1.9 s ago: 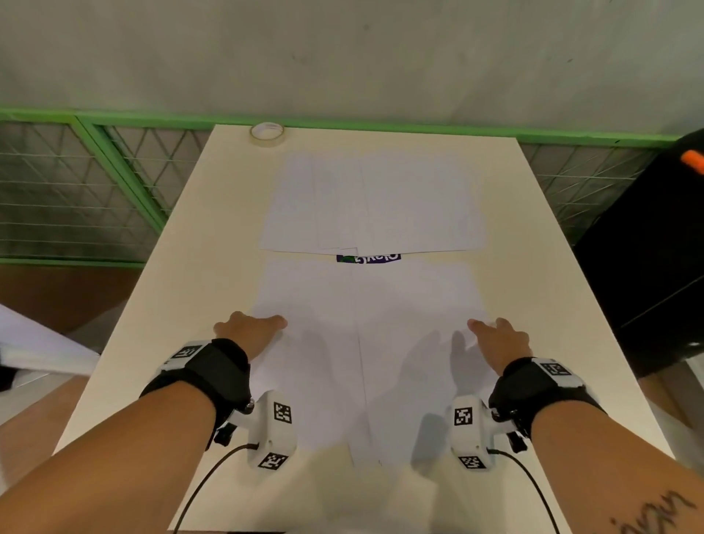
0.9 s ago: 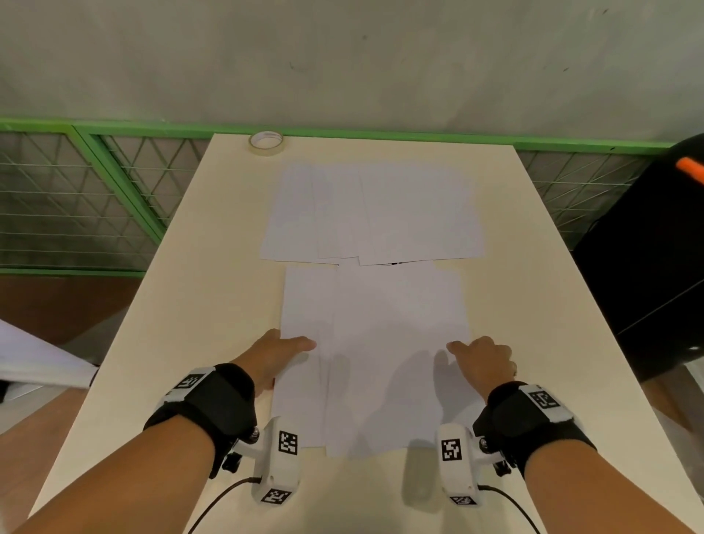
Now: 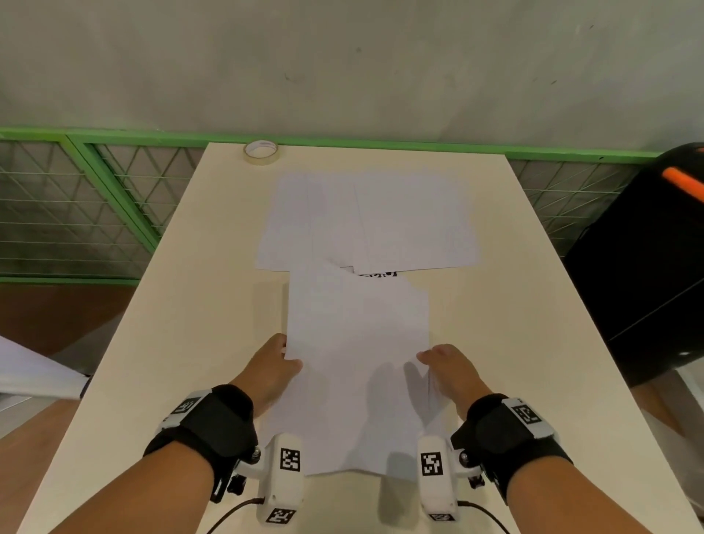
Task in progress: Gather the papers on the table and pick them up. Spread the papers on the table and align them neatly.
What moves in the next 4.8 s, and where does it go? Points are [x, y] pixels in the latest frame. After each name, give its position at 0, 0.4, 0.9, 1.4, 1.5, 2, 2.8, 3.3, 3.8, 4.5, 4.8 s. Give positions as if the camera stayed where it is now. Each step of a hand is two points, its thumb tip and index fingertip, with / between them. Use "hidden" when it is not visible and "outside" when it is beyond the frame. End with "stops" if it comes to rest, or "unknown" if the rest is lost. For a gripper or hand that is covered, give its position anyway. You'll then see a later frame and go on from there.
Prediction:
stack of white paper sheets: [359, 369] [369, 302] [378, 275] [379, 263] [377, 265] [371, 255] [379, 240] [372, 259] [364, 315] [378, 253] [385, 215]
left hand: [298, 362]/[300, 347] [292, 312]/[300, 294] [308, 249]/[290, 219] [311, 223]/[304, 201] [311, 226]/[295, 215] [297, 170]/[304, 194] [313, 234]/[311, 211] [304, 280]/[306, 266] [309, 314]/[310, 309] [310, 259]/[316, 255] [321, 216]/[318, 208]
right hand: [419, 353]/[426, 354] [436, 301]/[430, 296] [442, 258]/[444, 243] [444, 241]/[450, 227] [442, 245]/[449, 228] [459, 219]/[448, 168] [443, 244]/[445, 228] [428, 288]/[422, 280] [428, 309]/[423, 306] [435, 249]/[448, 237] [436, 208]/[444, 206]

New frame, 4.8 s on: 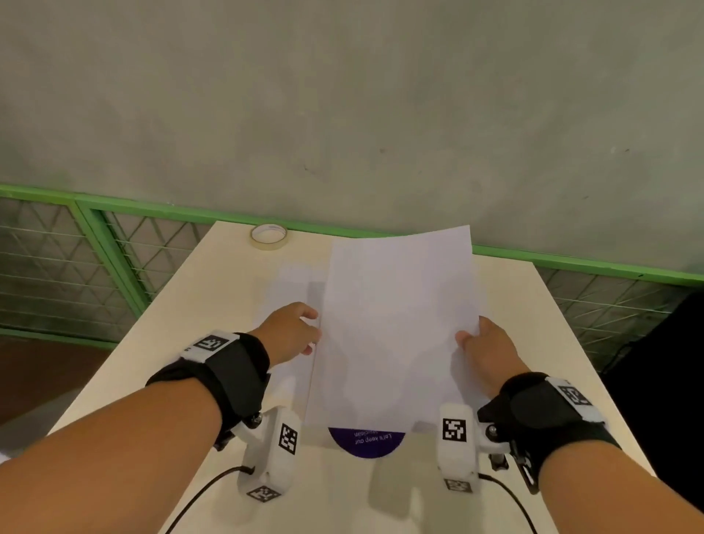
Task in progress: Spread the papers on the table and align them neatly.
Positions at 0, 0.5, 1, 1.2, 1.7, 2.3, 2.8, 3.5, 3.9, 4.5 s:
stack of white paper sheets: [398, 333] [408, 346] [411, 349] [421, 349] [419, 350] [407, 347] [362, 345] [336, 336] [333, 360] [365, 369]
batch of white paper sheets: [297, 295] [297, 295] [335, 316] [337, 312] [333, 312] [323, 310] [294, 310] hidden hidden hidden
left hand: [319, 332]/[319, 317] [303, 319]/[286, 307] [294, 324]/[268, 309] [290, 322]/[259, 309] [291, 322]/[262, 318] [285, 317]/[282, 323] [287, 314]/[259, 304] [298, 321]/[269, 315] [294, 344]/[269, 344] [304, 368]/[308, 341]
right hand: [462, 334]/[471, 328] [466, 345]/[463, 345] [475, 349]/[475, 355] [475, 347]/[480, 353] [472, 346]/[481, 350] [455, 335]/[465, 345] [424, 326]/[431, 338] [381, 337]/[384, 340] [395, 360]/[396, 359] [425, 377]/[419, 368]

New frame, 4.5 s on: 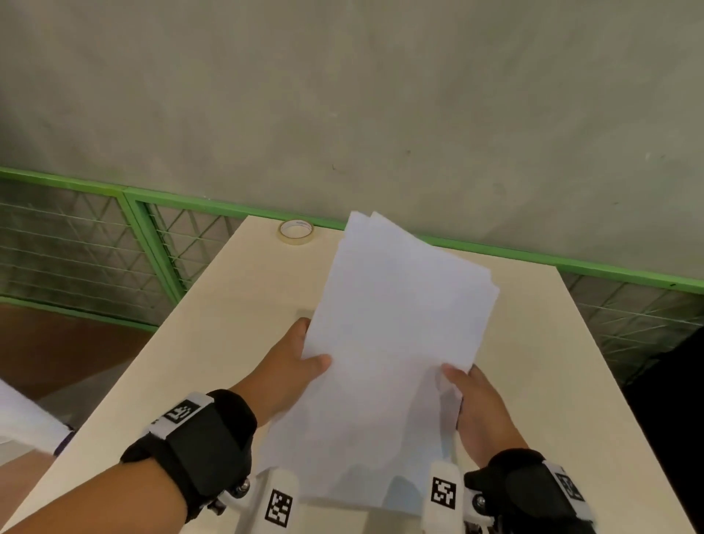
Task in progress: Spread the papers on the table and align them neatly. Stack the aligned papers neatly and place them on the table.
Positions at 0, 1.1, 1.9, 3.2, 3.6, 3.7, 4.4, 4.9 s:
stack of white paper sheets: [383, 358] [406, 441] [392, 430] [406, 381] [401, 419] [403, 418] [400, 413] [406, 397]
left hand: [327, 354]/[331, 329] [325, 311]/[320, 317] [320, 395]/[328, 369] [294, 346]/[295, 317] [306, 377]/[295, 334] [313, 378]/[297, 331] [314, 391]/[307, 343] [310, 363]/[309, 338]
right hand: [439, 370]/[433, 361] [506, 396]/[673, 354] [507, 393]/[518, 326] [528, 408]/[543, 397] [502, 435]/[512, 411] [503, 432]/[513, 407] [506, 421]/[513, 393] [533, 407]/[526, 378]

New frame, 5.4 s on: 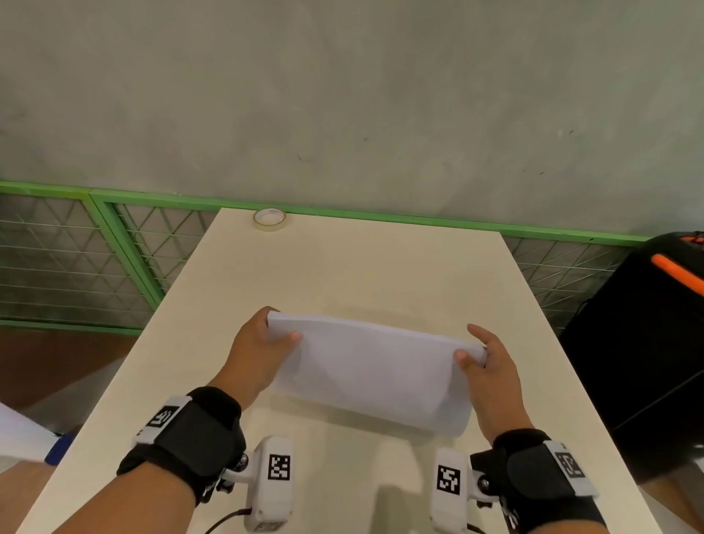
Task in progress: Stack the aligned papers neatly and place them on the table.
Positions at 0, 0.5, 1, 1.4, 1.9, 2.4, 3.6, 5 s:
stack of white paper sheets: [374, 371] [377, 349] [376, 351] [378, 355] [377, 358] [371, 316] [366, 330] [364, 318]
left hand: [300, 330]/[293, 328] [295, 311]/[285, 313] [314, 331]/[303, 307] [311, 346]/[302, 322] [309, 324]/[287, 294] [354, 308]/[341, 242] [312, 297]/[307, 271] [299, 360]/[303, 341]
right hand: [460, 350]/[466, 322] [467, 324]/[477, 301] [444, 362]/[463, 338] [445, 370]/[449, 354] [442, 369]/[451, 348] [433, 293]/[429, 287] [416, 326]/[419, 310] [423, 380]/[413, 382]

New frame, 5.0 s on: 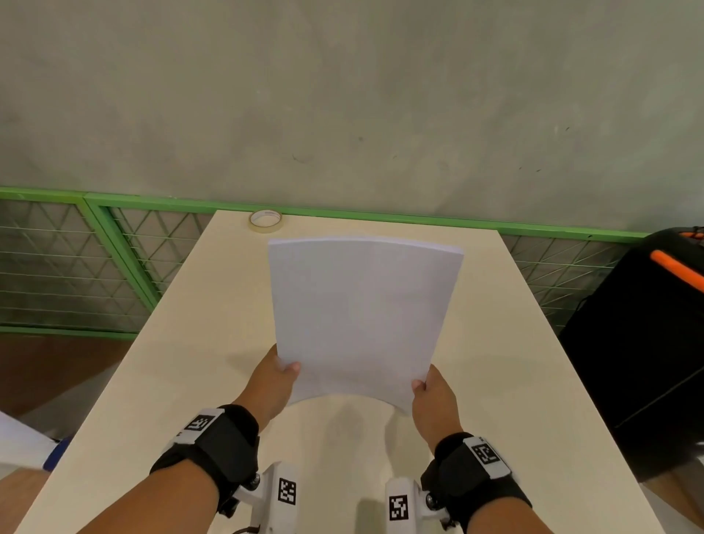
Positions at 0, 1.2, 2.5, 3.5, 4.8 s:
stack of white paper sheets: [361, 319] [358, 340] stops
left hand: [295, 363]/[299, 343] [303, 400]/[312, 350] [303, 401]/[308, 351] [298, 399]/[304, 365] [296, 388]/[287, 388]
right hand: [421, 381]/[411, 383] [418, 367]/[419, 365] [401, 413]/[407, 363] [395, 414]/[404, 377] [400, 398]/[412, 396]

